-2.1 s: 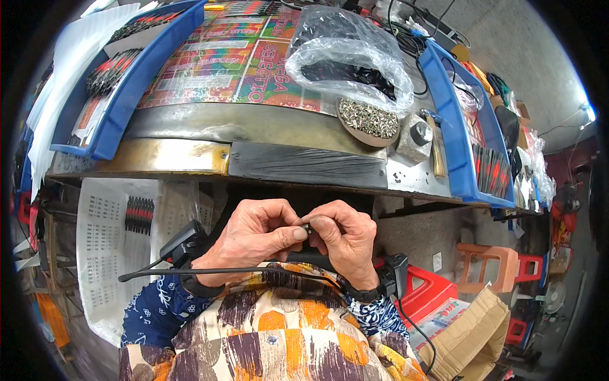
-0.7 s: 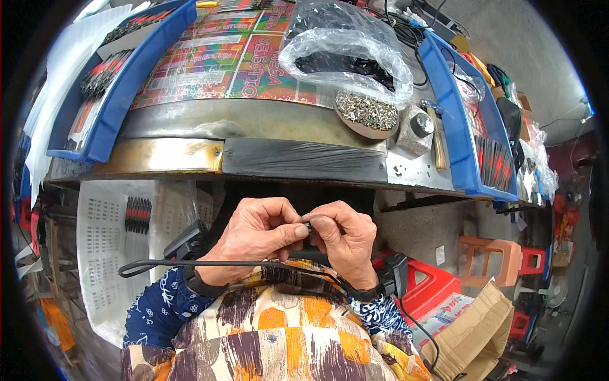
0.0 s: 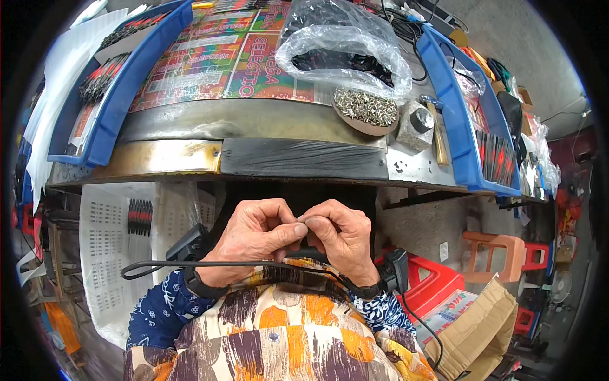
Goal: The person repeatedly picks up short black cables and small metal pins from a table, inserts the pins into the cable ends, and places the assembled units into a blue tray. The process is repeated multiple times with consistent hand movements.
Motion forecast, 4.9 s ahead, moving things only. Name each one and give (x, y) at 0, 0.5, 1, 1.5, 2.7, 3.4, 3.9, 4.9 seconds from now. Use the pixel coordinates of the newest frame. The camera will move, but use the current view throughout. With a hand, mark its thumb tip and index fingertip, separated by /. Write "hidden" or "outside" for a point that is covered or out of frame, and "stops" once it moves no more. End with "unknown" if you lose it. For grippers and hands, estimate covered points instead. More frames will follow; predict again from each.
left hand: (304, 226)/(297, 233) (306, 224)/(298, 232) (309, 221)/(302, 230) (298, 234)/(296, 216) (282, 229)/(286, 214) (287, 229)/(291, 215) stops
right hand: (305, 220)/(303, 220) (307, 216)/(307, 217) (310, 211)/(306, 215) (315, 209)/(307, 211) (302, 213)/(297, 211) (301, 212)/(299, 211) (299, 216)/(299, 212) (303, 213)/(299, 212)

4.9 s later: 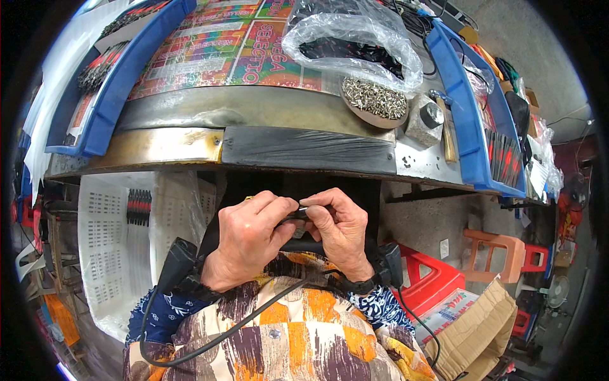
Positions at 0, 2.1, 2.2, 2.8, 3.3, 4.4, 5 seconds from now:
assembled black and red folding razor: (300, 213) (305, 223) (305, 223) (302, 220) (303, 218) (298, 179) (234, 15)
left hand: (292, 221)/(292, 207) (309, 224)/(299, 230) (309, 224)/(299, 230) (305, 219)/(296, 229) (307, 215)/(298, 228) (282, 192)/(284, 169) (222, 22)/(224, 14)
right hand: (307, 206)/(303, 204) (306, 218)/(305, 215) (307, 217)/(306, 215) (305, 213)/(303, 212) (306, 210)/(303, 210) (342, 182)/(336, 164) (358, 158)/(359, 148)

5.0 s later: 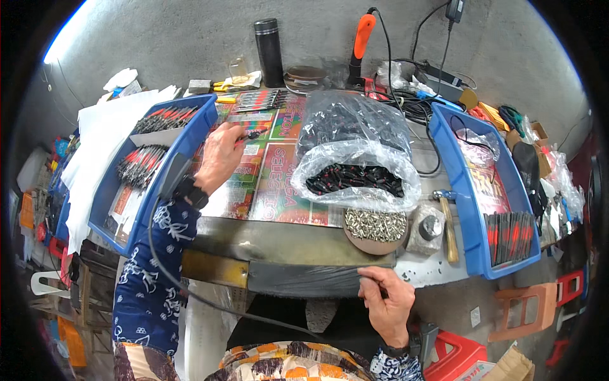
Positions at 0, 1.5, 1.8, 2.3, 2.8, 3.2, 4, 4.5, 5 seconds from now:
assembled black and red folding razor: (251, 134) (251, 97) hidden hidden hidden hidden hidden hidden hidden
thin dark metal razor strip: hidden hidden hidden hidden hidden hidden (189, 177) (212, 221) (219, 240)
left hand: (242, 143)/(242, 133) (243, 105)/(246, 102) (188, 117)/(186, 117) (170, 157)/(166, 159) (162, 149)/(160, 150) (150, 140)/(149, 139) (181, 192)/(184, 181) (205, 231)/(208, 224) (217, 251)/(218, 247)
right hand: (361, 279)/(361, 271) (365, 285)/(365, 274) (370, 280)/(368, 271) (363, 285)/(363, 274) (436, 253)/(442, 248) (505, 220)/(506, 211) (497, 221)/(501, 205) (497, 227)/(504, 213) (497, 221)/(506, 209)

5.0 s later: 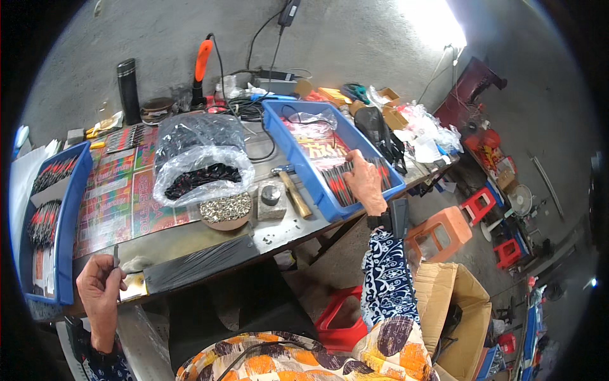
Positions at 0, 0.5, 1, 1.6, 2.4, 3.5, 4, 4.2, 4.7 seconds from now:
thin dark metal razor strip: (116, 259) (138, 261) (174, 279) (196, 290) (202, 292) (175, 224) (167, 204) (167, 210) (167, 215)
red and black razor blade holder: (350, 169) (332, 172) (233, 263) (206, 299) (206, 299) (182, 237) (173, 218) (173, 224) (171, 228)
left hand: (118, 270)/(117, 265) (140, 269)/(142, 266) (174, 285)/(175, 279) (194, 293)/(198, 289) (199, 293)/(202, 286) (175, 228)/(178, 223) (167, 204)/(169, 199) (166, 209)/(168, 205) (165, 213)/(168, 212)
right hand: (346, 174)/(351, 161) (318, 174)/(328, 171) (229, 272)/(222, 253) (203, 310)/(193, 270) (208, 309)/(195, 271) (176, 252)/(170, 205) (167, 230)/(160, 183) (166, 236)/(159, 189) (163, 241)/(160, 195)

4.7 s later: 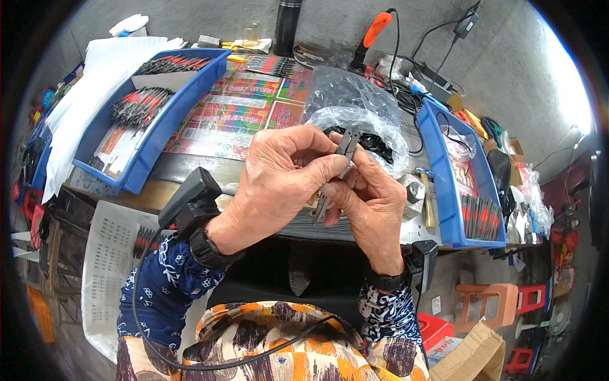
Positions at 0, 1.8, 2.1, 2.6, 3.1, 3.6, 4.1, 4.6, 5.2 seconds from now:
thin dark metal razor strip: (339, 162) (313, 239) (318, 221) (309, 210) (294, 205) (287, 204) (287, 223) (299, 252) (308, 261)
red and black razor blade holder: (336, 177) (308, 246) (314, 225) (304, 214) (287, 210) (280, 208) (279, 227) (293, 256) (303, 265)
black plastic razor handle: hidden hidden hidden hidden hidden hidden (345, 197) (337, 248) (336, 257)
left hand: (344, 159)/(342, 159) (322, 231)/(322, 231) (326, 233)/(324, 218) (313, 218)/(311, 204) (295, 214)/(295, 201) (288, 212)/(287, 199) (287, 232)/(288, 218) (296, 259)/(299, 246) (301, 269)/(305, 257)
right hand: (320, 186)/(333, 136) (329, 220)/(325, 205) (330, 220)/(333, 208) (330, 202)/(328, 196) (371, 144)/(367, 139) (365, 137)/(361, 130) (342, 204)/(338, 184) (329, 256)/(327, 235) (327, 263)/(323, 248)

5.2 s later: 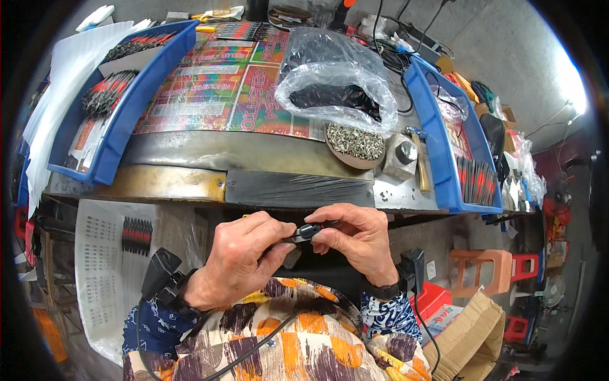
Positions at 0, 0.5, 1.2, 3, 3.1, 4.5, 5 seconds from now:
thin dark metal razor strip: (293, 234) (285, 253) (282, 263) (270, 223) (268, 223) (276, 232) (286, 240)
red and black razor blade holder: (287, 239) (281, 256) (280, 265) (267, 226) (265, 226) (273, 235) (284, 243)
black plastic razor handle: (324, 228) (308, 248) (301, 260) (291, 219) (290, 219) (301, 226) (302, 236)
small metal pin: hidden hidden hidden hidden hidden (324, 208) (300, 231)
left hand: (286, 244)/(289, 230) (282, 260)/(287, 246) (282, 270)/(282, 257) (277, 230)/(277, 215) (275, 228)/(276, 214) (284, 239)/(283, 223) (289, 250)/(289, 231)
right hand: (314, 235)/(309, 218) (302, 255)/(296, 241) (295, 269)/(294, 254) (364, 173)/(370, 159) (363, 173)/(369, 158) (327, 209)/(332, 202) (302, 233)/(308, 226)

